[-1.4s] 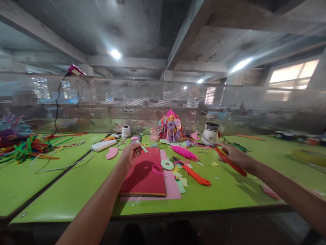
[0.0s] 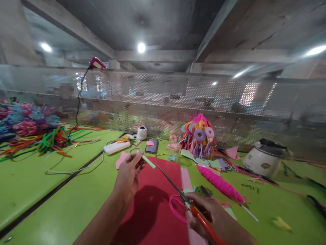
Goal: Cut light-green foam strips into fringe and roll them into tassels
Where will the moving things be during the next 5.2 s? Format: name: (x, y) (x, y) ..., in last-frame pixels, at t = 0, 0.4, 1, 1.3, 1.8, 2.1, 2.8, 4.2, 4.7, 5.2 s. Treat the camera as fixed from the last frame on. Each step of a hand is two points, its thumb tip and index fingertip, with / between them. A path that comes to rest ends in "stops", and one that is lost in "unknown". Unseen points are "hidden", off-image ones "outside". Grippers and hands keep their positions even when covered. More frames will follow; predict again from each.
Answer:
light-green foam strip: (148, 161) (152, 165) (152, 165) (153, 165) (154, 166) (152, 166) stops
red and yellow handled scissors: (189, 203) (190, 208) (189, 210) (190, 212) (189, 211) (186, 209) (186, 210) hidden (186, 215) (187, 216)
left hand: (144, 152)/(140, 155) (147, 154)/(144, 158) (149, 155)/(146, 157) stops
right hand: (183, 219)/(180, 207) (185, 216)/(179, 206) (183, 215)/(178, 211) (181, 220)/(179, 215) (179, 220)/(177, 209) (180, 221)/(176, 205) (177, 222)/(176, 205) unknown

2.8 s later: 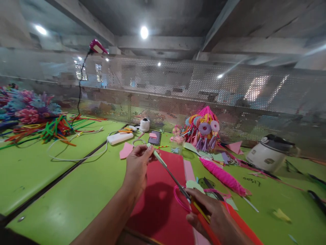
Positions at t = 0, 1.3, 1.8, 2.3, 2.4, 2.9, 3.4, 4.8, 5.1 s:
red and yellow handled scissors: (191, 201) hidden (191, 205) stops

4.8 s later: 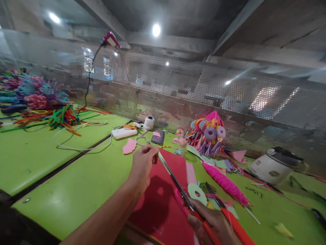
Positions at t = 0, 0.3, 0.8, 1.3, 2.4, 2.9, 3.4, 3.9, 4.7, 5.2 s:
light-green foam strip: (164, 162) (164, 162) (165, 164) (167, 165) (171, 164) (172, 166) stops
red and yellow handled scissors: (194, 211) (195, 211) (194, 212) (196, 212) (199, 210) (199, 209) (199, 209) (201, 209) (197, 206) (200, 208)
left hand: (160, 147)/(159, 154) (160, 147)/(158, 153) (161, 147)/(159, 155) (162, 149)/(161, 155) (166, 150)/(165, 156) (166, 151)/(165, 157) (167, 153)/(167, 159) (168, 152)/(168, 157) (166, 152)/(165, 157) (167, 152)/(165, 156)

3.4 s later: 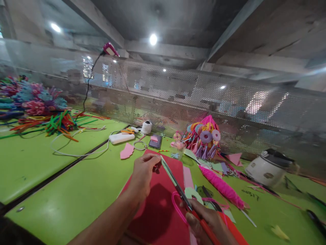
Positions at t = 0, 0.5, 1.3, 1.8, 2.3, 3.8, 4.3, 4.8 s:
light-green foam strip: (168, 171) (169, 170) (168, 170) (168, 171) (168, 172) (159, 155) (189, 205) (187, 209)
red and yellow handled scissors: (194, 212) (195, 212) (192, 209) (195, 212) (194, 214) hidden (207, 201) (205, 206)
left hand: (162, 157)/(162, 163) (163, 156)/(164, 161) (161, 156)/(161, 161) (162, 156)/(161, 160) (162, 157)/(161, 162) (154, 146)/(152, 148) (186, 179)/(183, 181) (187, 183)/(190, 186)

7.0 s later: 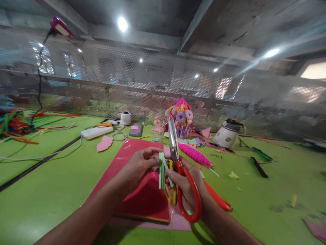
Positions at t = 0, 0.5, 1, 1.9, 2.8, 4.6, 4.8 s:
light-green foam strip: (162, 171) (159, 170) (163, 170) (164, 168) (167, 174) (139, 138) (139, 138)
red and yellow handled scissors: (178, 165) (177, 166) (180, 160) (186, 157) (190, 153) (168, 173) (168, 173)
left hand: (164, 160)/(164, 153) (165, 157)/(162, 156) (168, 161)/(168, 157) (168, 164)/(165, 168) (168, 166)/(170, 164) (144, 140)/(139, 139) (144, 139)/(139, 139)
right hand: (164, 169)/(166, 157) (164, 165)/(165, 162) (167, 161)/(170, 152) (173, 158)/(176, 147) (178, 158)/(179, 143) (158, 179)/(161, 174) (158, 180)/(160, 174)

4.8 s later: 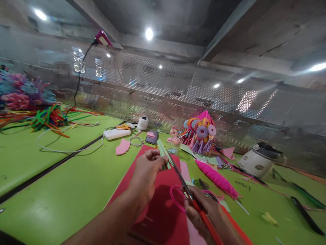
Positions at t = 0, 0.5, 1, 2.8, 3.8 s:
right hand: (181, 207)/(181, 198) (186, 206)/(181, 196) (188, 203)/(184, 198) (187, 209)/(182, 194) (184, 210)/(185, 198)

